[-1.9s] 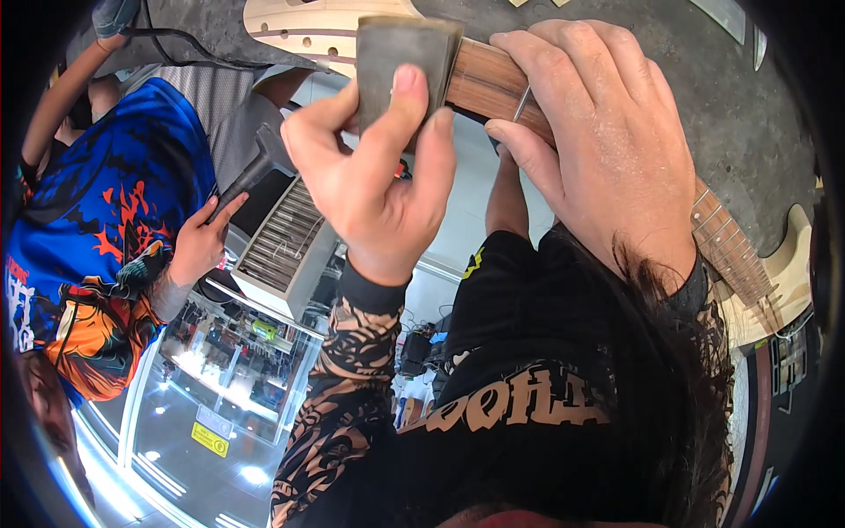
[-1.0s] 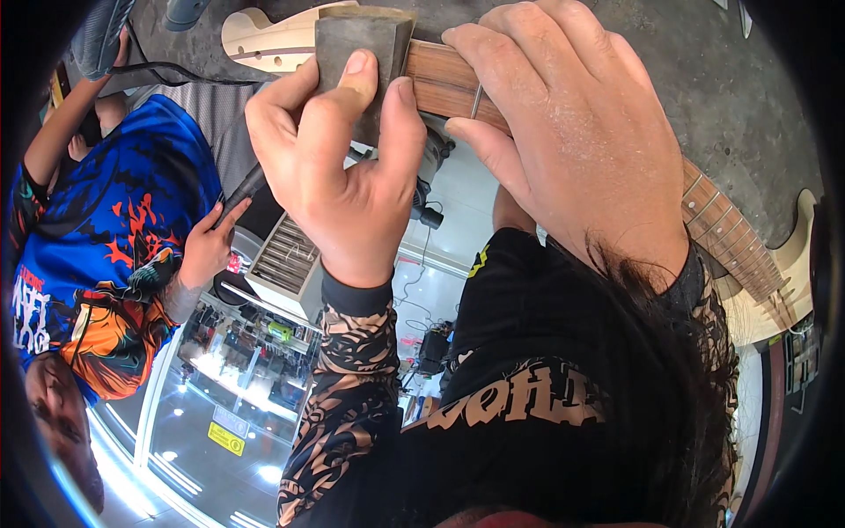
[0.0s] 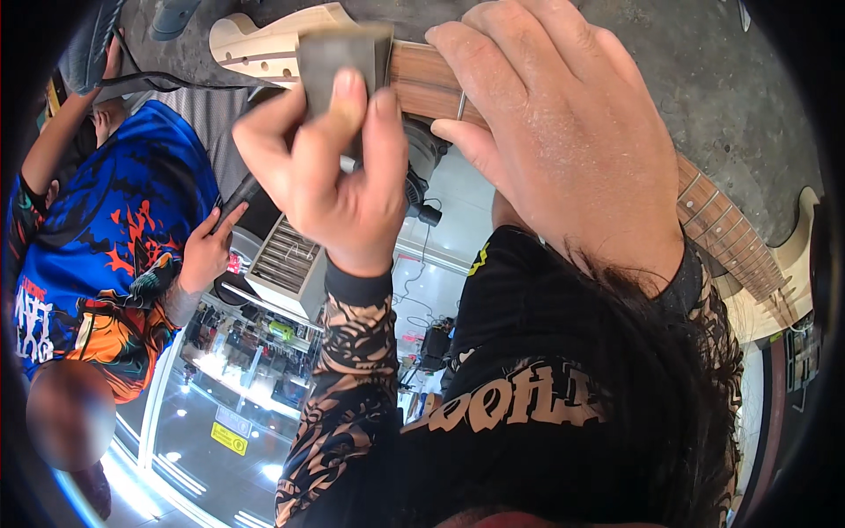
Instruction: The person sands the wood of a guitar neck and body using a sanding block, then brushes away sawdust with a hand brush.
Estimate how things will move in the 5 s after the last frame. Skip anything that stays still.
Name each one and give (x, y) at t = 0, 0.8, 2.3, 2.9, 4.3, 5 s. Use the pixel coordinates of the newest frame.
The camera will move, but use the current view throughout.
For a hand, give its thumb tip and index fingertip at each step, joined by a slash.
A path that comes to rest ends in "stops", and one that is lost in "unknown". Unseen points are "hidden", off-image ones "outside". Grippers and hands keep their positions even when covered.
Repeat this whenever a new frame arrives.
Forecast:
gray sanding block: (343, 77) (348, 50) (343, 96) (389, 89) (350, 60) (278, 55)
unfinished wooden guitar: (716, 222) (719, 227) (732, 218) (744, 232) (746, 217) (758, 227)
left hand: (382, 93)/(356, 80) (376, 68)/(363, 41) (385, 118)/(354, 91) (425, 122)/(401, 91) (383, 93)/(358, 66) (312, 66)/(277, 43)
right hand: (470, 103)/(473, 52) (475, 92)/(454, 27) (493, 114)/(465, 24) (499, 117)/(469, 24) (503, 120)/(471, 26) (519, 114)/(491, 20)

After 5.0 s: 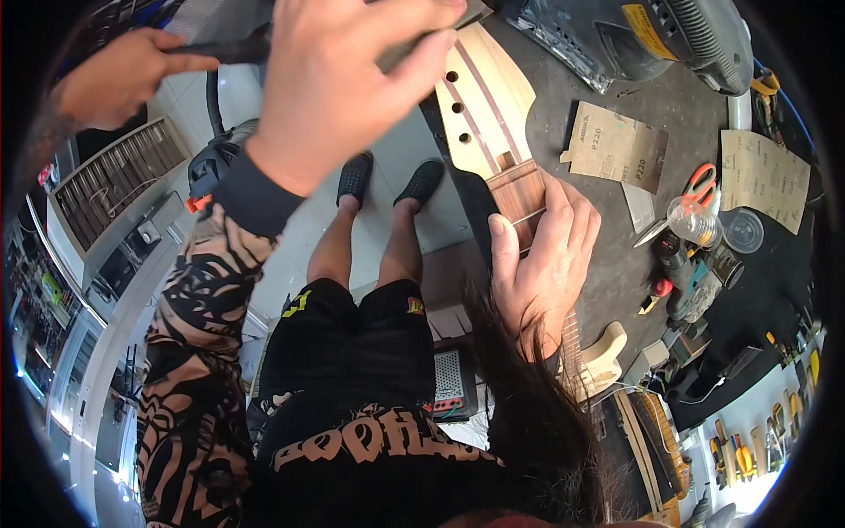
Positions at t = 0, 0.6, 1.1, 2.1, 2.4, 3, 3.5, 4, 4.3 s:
gray sanding block: (429, 33) outside (405, 40) (287, 191) (250, 313) (448, 430) (553, 394) (527, 379) (539, 386)
unfinished wooden guitar: (568, 337) (564, 335) (564, 328) (549, 302) stops
red-handled hand brush: (669, 277) (669, 277) (669, 277) (669, 277) (669, 277) (669, 277) (669, 277) (690, 270) (697, 265)
left hand: (426, 70)/(450, 32) (449, 67)/(476, 44) (439, 52)/(473, 22) (294, 212)/(279, 167) (239, 329)/(236, 294) (421, 462)/(444, 443) (578, 399)/(577, 381) (656, 251)/(665, 253) (642, 258)/(662, 252)
right hand: (489, 222)/(541, 171) (487, 221)/(538, 169) (489, 220)/(539, 165) (430, 174)/(496, 95) (373, 130)/(364, 83) (443, 440)/(492, 370) (536, 402)/(557, 380) (526, 392)/(519, 384) (544, 396)/(534, 388)

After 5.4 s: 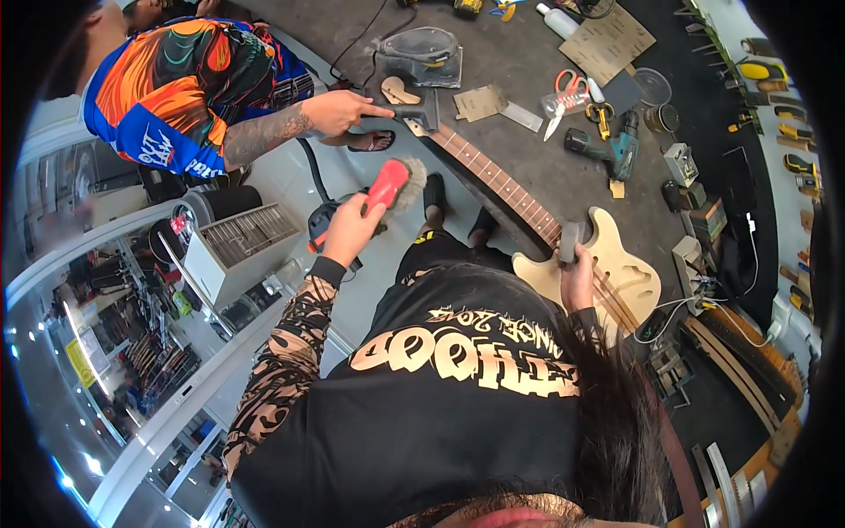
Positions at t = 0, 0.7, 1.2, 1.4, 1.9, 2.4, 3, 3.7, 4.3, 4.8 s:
gray sanding block: (569, 242) (571, 240) (576, 237) (579, 240) (569, 279) (554, 270) (417, 181) (356, 153) (379, 222) (436, 192)
unfinished wooden guitar: (535, 215) (535, 215) (535, 215) (535, 215) (535, 215) (535, 215) (535, 215) (535, 215) (541, 217) (534, 191)
red-handled hand brush: (393, 185) (463, 131) (448, 114) (415, 165) (539, 113) (571, 60) (571, 60) (571, 60) hidden hidden
dusty gray power sander: (420, 57) (420, 57) (420, 57) (420, 57) (420, 57) (420, 57) (420, 57) (436, 18) hidden hidden
left hand: (384, 209)/(371, 206) (439, 152)/(448, 128) (428, 136)/(434, 116) (395, 173)/(406, 155) (513, 113)/(523, 94) (521, 275)/(539, 256) (415, 200)/(401, 189) (357, 161)/(350, 157) (377, 229)/(375, 222) (435, 202)/(440, 182)
right hand: (579, 244)/(563, 238) (579, 241)/(567, 237) (583, 239)/(568, 236) (587, 241)/(572, 237) (575, 286)/(566, 276) (532, 280)/(566, 247) (451, 82)/(445, 28) (453, 23)/outside (540, 234)/(553, 213) (497, 173)/(512, 146)

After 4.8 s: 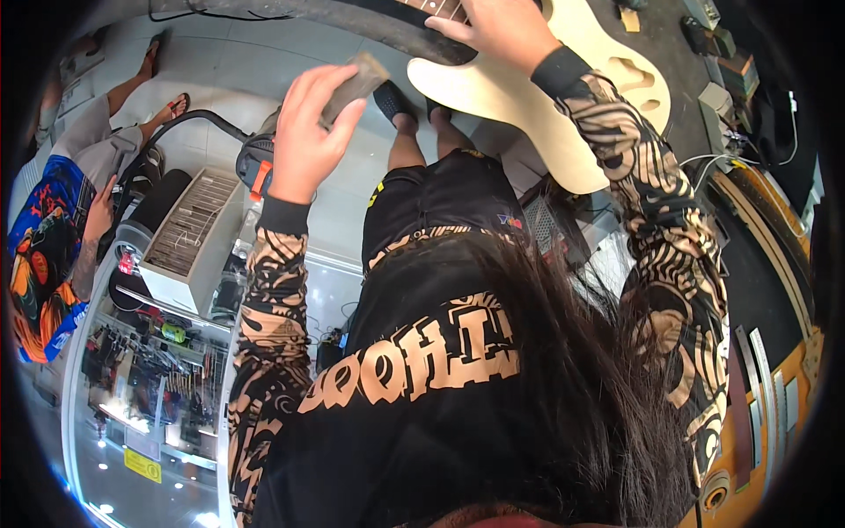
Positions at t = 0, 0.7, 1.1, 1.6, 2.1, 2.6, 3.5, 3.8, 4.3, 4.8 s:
gray sanding block: (354, 86) (396, 82) (426, 84) (456, 75) (442, 74) (466, 102) (469, 93) (461, 97) (397, 66) (413, 63)
unfinished wooden guitar: (508, 33) (508, 44) (507, 45) (509, 48) (512, 51) (509, 47) (501, 32) (501, 31) (505, 34) (527, 59)
left hand: (357, 100)/(353, 69) (409, 97)/(405, 68) (413, 105)/(438, 71) (452, 99)/(475, 66) (441, 91)/(460, 60) (469, 125)/(483, 103) (476, 114)/(479, 93) (473, 119)/(472, 93) (409, 87)/(401, 59) (409, 82)/(423, 54)
right hand: (441, 22)/outside (488, 55)/(495, 2) (491, 55)/(497, 3) (490, 50)/(497, 2) (493, 50)/(501, 2) (487, 49)/(495, 0) (502, 47)/outside (495, 46)/(498, 1) (530, 39)/outside (594, 29)/(604, 10)

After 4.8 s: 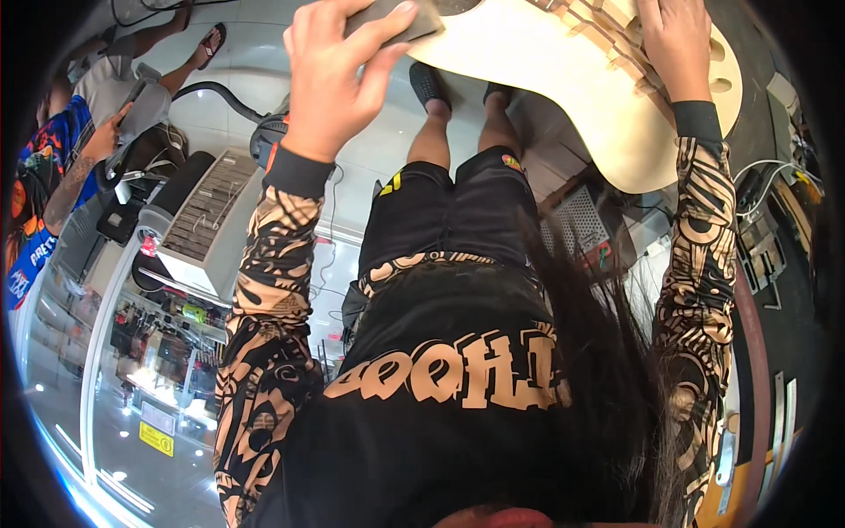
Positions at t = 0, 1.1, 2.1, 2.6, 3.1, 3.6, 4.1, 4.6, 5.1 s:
gray sanding block: (399, 20) (357, 19) (398, 71) (377, 23) (394, 62) (382, 24) (400, 12) (378, 29) (358, 31)
unfinished wooden guitar: (561, 16) outside outside outside outside (564, 13) (569, 22) (554, 11) (555, 17)
left hand: (398, 45)/(410, 7) (347, 36)/outside (414, 82)/(367, 45) (389, 32)/(358, 10) (412, 74)/(376, 50) (389, 27)/outside (407, 22)/outside (374, 43)/(377, 3) (382, 44)/(340, 24)

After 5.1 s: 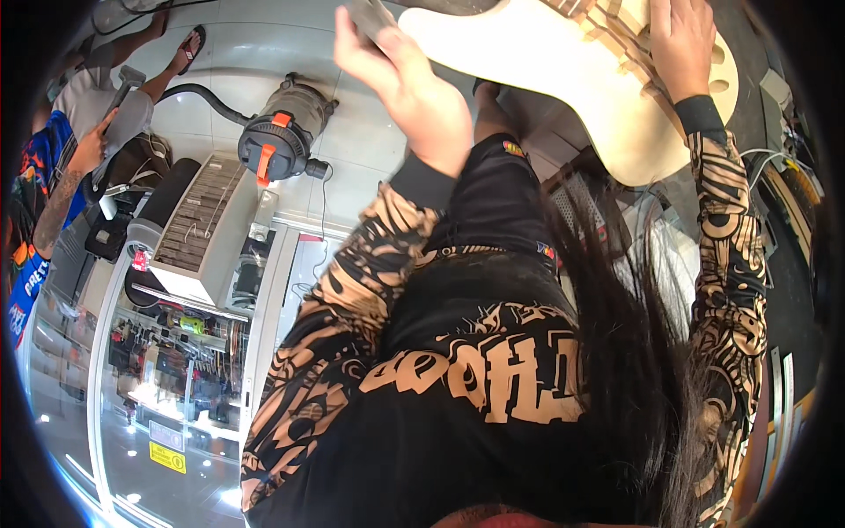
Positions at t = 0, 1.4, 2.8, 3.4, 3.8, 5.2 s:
gray sanding block: (372, 22) (410, 24) hidden (445, 112) (374, 31) outside
unfinished wooden guitar: (568, 13) outside outside outside outside outside
left hand: (401, 37)/(351, 15) (394, 35)/(425, 2) (459, 126)/(473, 42) (431, 111)/(404, 30) (372, 31)/(365, 14) outside
right hand: outside outside (645, 3)/outside stops

